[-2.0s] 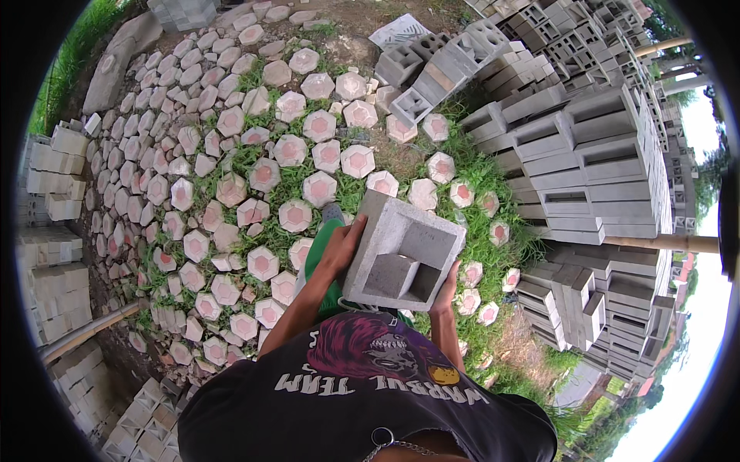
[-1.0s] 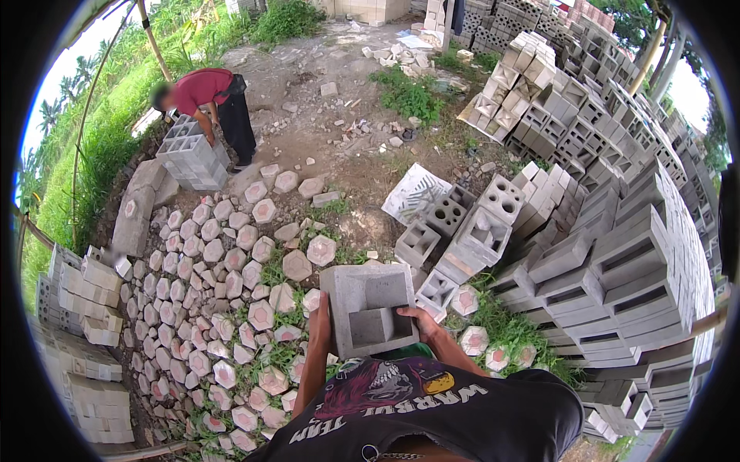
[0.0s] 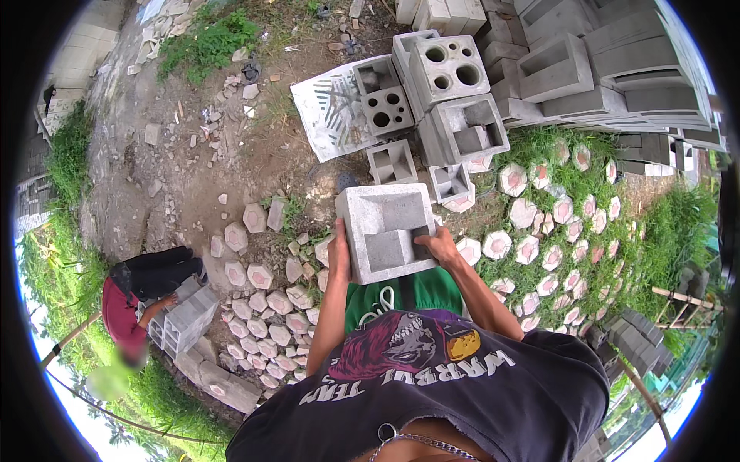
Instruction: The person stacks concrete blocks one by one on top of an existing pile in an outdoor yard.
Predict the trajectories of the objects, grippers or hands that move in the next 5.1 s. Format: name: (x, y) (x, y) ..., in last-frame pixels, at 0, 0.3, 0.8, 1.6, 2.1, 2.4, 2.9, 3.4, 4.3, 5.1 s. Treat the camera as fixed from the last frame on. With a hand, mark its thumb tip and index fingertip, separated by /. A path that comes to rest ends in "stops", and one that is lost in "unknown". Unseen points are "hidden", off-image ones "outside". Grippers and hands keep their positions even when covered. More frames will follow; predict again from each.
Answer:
gray square concrete vent block: (388, 231) (381, 200) (393, 170) (396, 162) (396, 162) (396, 162) hidden hidden hidden hidden
left hand: (337, 221)/(356, 228) (341, 192)/(358, 199) (366, 167)/(380, 170) (381, 186)/(376, 197) (419, 228)/(407, 233) (501, 286)/(481, 284) (523, 357)/(519, 354) (518, 399)/(520, 396) (503, 429)/(500, 426) (525, 441)/(522, 437)
right hand: (417, 241)/(417, 231) (404, 214)/(412, 207) (411, 177)/(419, 170) (403, 185)/(415, 184) (455, 281)/(452, 278) (484, 338)/(480, 330) (511, 371)/(509, 362) (496, 411)/(496, 403) (465, 445)/(466, 439) (493, 448)/(492, 442)

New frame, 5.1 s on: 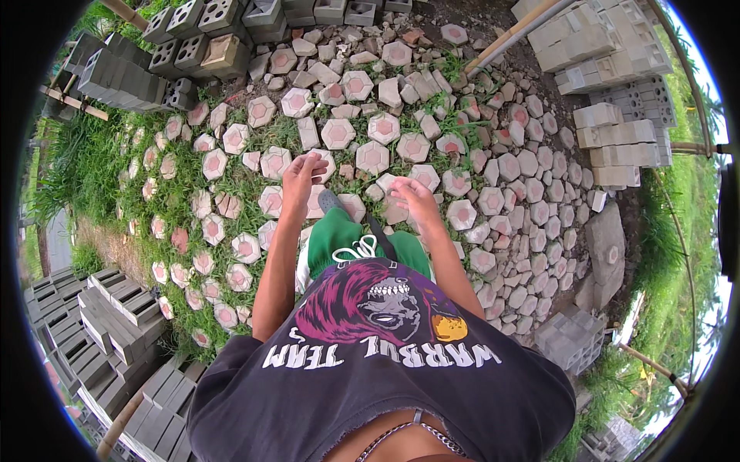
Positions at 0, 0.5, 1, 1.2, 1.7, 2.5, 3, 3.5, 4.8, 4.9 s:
gray square concrete vent block: (360, 13) (360, 13) (360, 13) (360, 13) (360, 13) (360, 13) (360, 13) (360, 13) (380, 20) (380, 21)
left hand: (314, 155)/(321, 156) (326, 127)/(322, 129) (365, 64)/(353, 70) (369, 47)/(356, 52) outside (335, 12)/(335, 17) (335, 15)/(344, 18) (375, 19)/(375, 29) (391, 29)/(396, 36) (400, 31)/(408, 37)
right hand: (400, 183)/(395, 181) (396, 146)/(392, 147) (424, 62)/(420, 65) (432, 53)/(426, 56) (438, 11)/(441, 20) outside outside (397, 2)/(400, 6) (393, 22)/(395, 27) (392, 17)/(391, 16)

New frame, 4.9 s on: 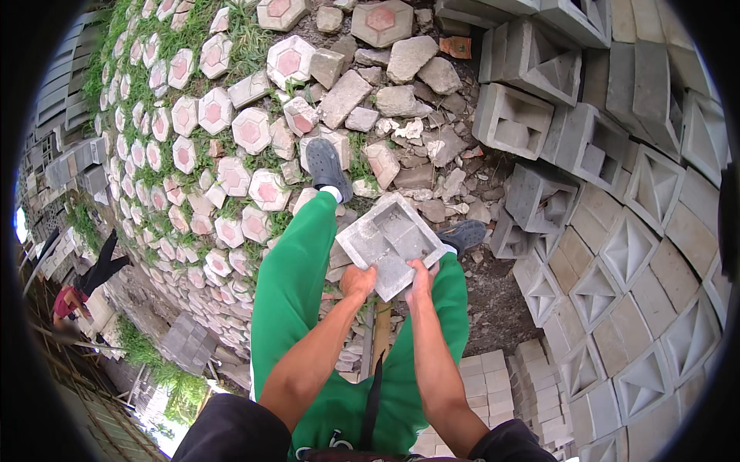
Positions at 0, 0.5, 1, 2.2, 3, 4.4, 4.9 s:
gray square concrete vent block: (391, 245) (112, 291) hidden hidden hidden (42, 236) (49, 252)
left hand: (374, 268)/(364, 276) (242, 322)/(278, 327) (55, 173)/(76, 142) unknown
right hand: (410, 263)/(433, 250) (201, 358)/(342, 242) unknown

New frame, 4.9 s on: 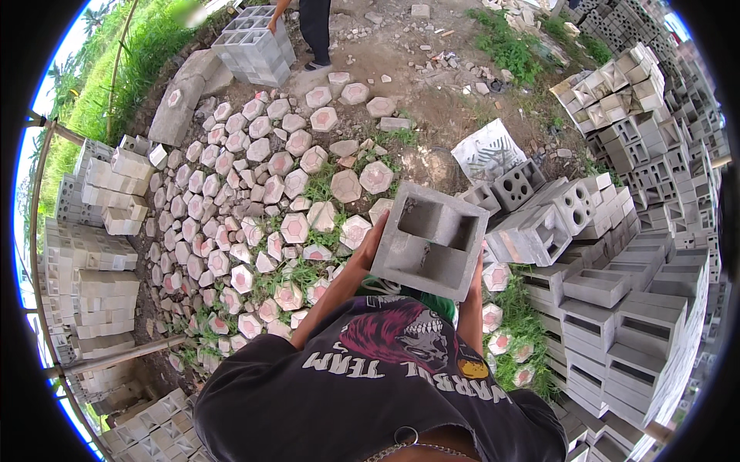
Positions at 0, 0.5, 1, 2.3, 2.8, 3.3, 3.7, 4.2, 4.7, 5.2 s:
gray square concrete vent block: (429, 241) (512, 149) (540, 150) (528, 173) (528, 179) (530, 183) (530, 192) (530, 192) hidden hidden
left hand: (385, 212)/(409, 219) (456, 133)/(476, 138) (505, 132)/(507, 154) (509, 162)/(509, 176) (514, 165)/(516, 174) (514, 169)/(510, 179) (469, 206)/(460, 205) (430, 303)/(422, 293) (391, 354)/(395, 346) (348, 430)/(361, 424)
right hand: (485, 244)/(459, 235) (538, 175)/(514, 172) (549, 198)/(531, 195) (520, 191)/(521, 201) (511, 191)/(514, 203) (456, 198)/(447, 207) (469, 204)/(464, 202) (424, 297)/(416, 297) (395, 351)/(385, 345) (355, 427)/(347, 421)

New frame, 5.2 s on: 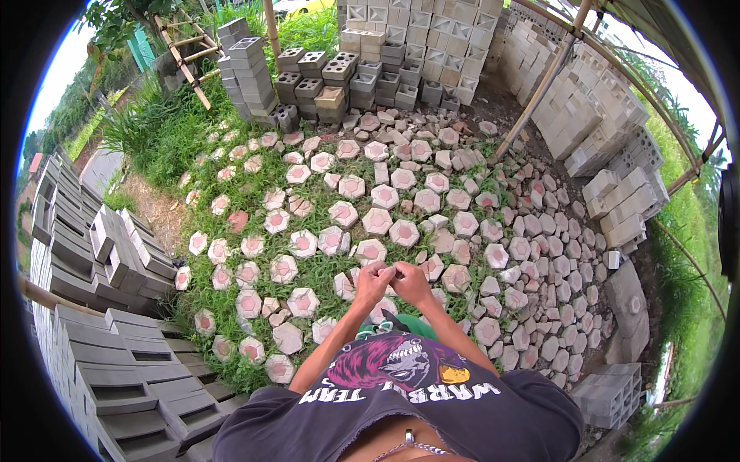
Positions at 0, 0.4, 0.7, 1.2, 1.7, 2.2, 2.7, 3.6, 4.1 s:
left hand: (392, 268)/(383, 281) (397, 235)/(389, 246) (419, 166)/(409, 174) (443, 122)/(437, 120) (419, 92)/(418, 92) (425, 72)/(425, 72) (457, 79)/(455, 80) (459, 51)/(457, 52) (450, 56)/(447, 58)
right hand: (387, 275)/(397, 274) (390, 240)/(398, 239) (415, 169)/(422, 169) (438, 114)/(450, 112) (421, 89)/(427, 87) (423, 71)/(431, 70) (458, 85)/(461, 83) (459, 55)/(462, 53) (451, 60)/(451, 59)

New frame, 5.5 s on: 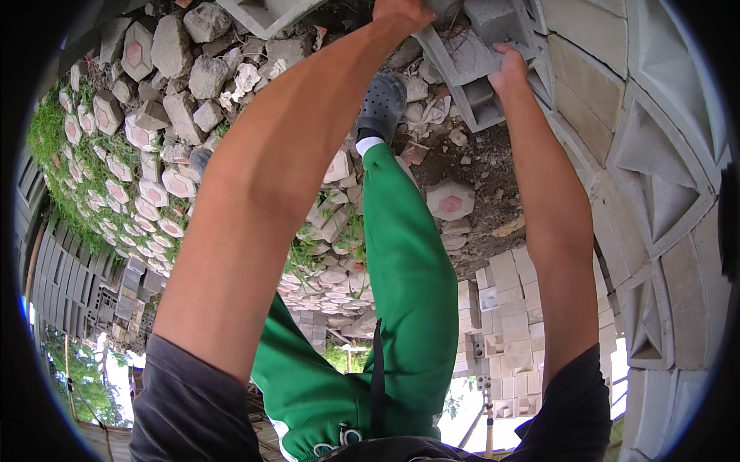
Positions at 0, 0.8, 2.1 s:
gray square concrete vent block: (474, 37) (157, 356) (73, 359)
left hand: (428, 13)/outside (153, 346)/(152, 316) (94, 372)/(87, 356)
right hand: (493, 41)/(494, 42) (199, 374)/(171, 328) unknown

